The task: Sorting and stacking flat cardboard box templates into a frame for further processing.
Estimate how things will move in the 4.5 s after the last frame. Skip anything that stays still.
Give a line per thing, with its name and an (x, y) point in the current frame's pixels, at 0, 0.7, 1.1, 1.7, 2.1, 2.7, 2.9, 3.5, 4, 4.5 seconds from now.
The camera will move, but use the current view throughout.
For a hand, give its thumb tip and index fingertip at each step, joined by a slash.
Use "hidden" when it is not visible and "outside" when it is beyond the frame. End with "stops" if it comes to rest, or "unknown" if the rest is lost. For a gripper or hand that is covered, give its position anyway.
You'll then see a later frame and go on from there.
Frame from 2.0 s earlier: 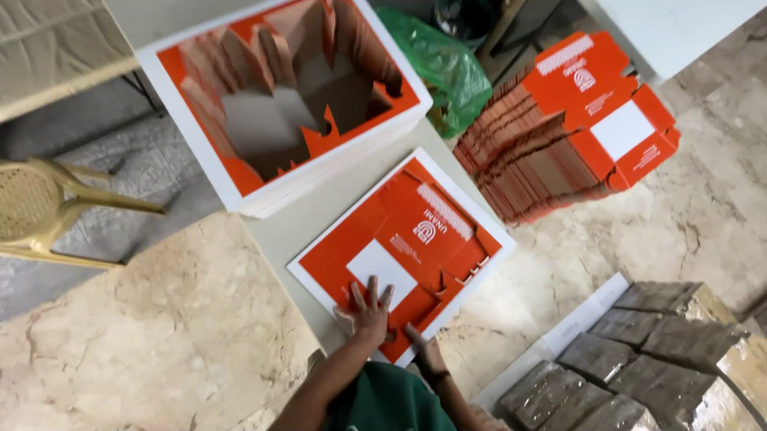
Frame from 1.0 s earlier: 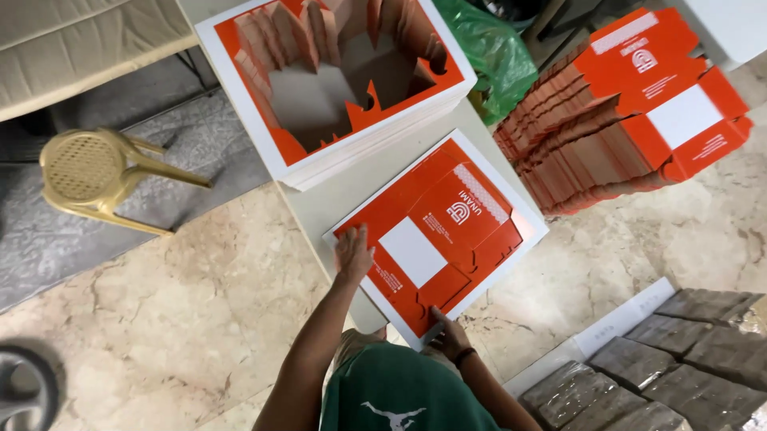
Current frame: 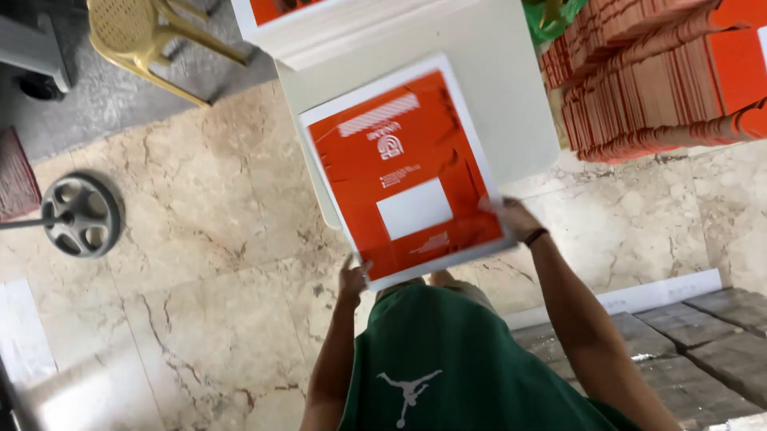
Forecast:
orange die-cut box template: (403, 177) (392, 164) (387, 150) (388, 144) (403, 145) (407, 140) (406, 146) (406, 147) (406, 146) (401, 142)
white-edged orange cardboard sheet frame: (405, 175) (392, 160) (387, 149) (388, 143) (401, 145) stops
left hand: (369, 258)/(355, 252) (443, 227)/(443, 208) (467, 192)/(470, 141) (449, 199)/(462, 153) (457, 192)/(481, 147) (460, 194)/(481, 148) (478, 173)/(474, 136) (464, 167)/(462, 127) (423, 204)/(408, 144) (415, 194)/(409, 142)
right hand: (493, 205)/(498, 202) (463, 171)/(478, 194) (476, 156)/(496, 179) (484, 189)/(482, 198) (499, 187)/(492, 202) (493, 190)/(489, 203) (496, 182)/(491, 208) (494, 188)/(490, 200) (436, 201)/(439, 200) (434, 194)/(433, 199)

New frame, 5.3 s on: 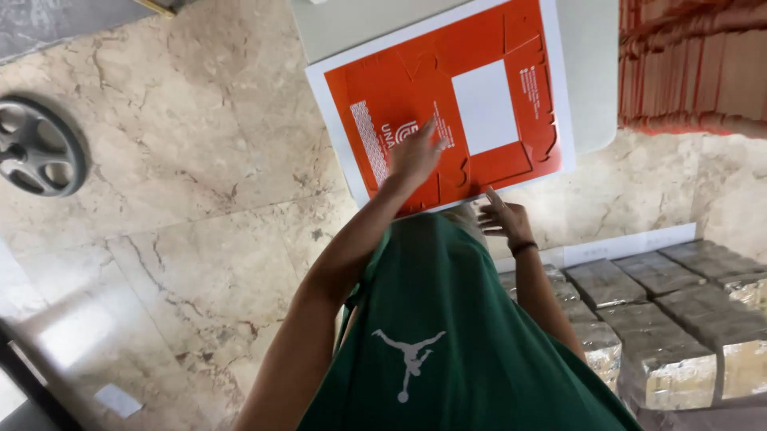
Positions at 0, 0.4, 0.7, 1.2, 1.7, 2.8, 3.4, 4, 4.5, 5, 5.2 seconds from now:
white-edged orange cardboard sheet frame: (442, 109) (434, 111) (424, 111) (433, 117) (429, 101) outside outside outside outside stops
left hand: (436, 147)/(429, 125) (364, 182)/(330, 164) (372, 176)/(337, 175) (361, 176)/(327, 163) (358, 177)/(320, 165) (322, 23)/outside outside (333, 4)/outside outside outside (363, 121)/(317, 111)
right hand: (494, 186)/(485, 209) (554, 114)/(579, 103) (541, 86)/(569, 93) (542, 85)/(565, 65) (573, 68)/(596, 46) outside outside outside outside unknown

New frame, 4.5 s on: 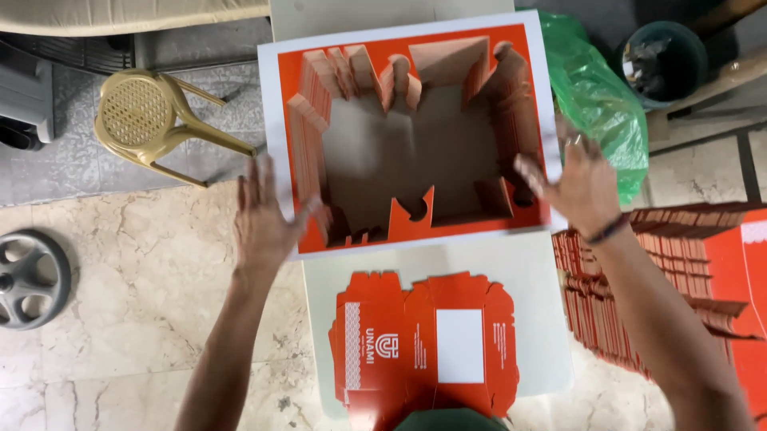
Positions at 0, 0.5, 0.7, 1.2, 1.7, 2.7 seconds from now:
orange die-cut box template: (424, 347) (424, 347) (424, 347) (422, 349) (427, 344) (713, 361)
left hand: (320, 208)/(277, 164) (269, 238)/(211, 232) (341, 345)/(299, 332) (380, 395)/(339, 375) (347, 388)/(334, 357) (614, 299)/(614, 261)

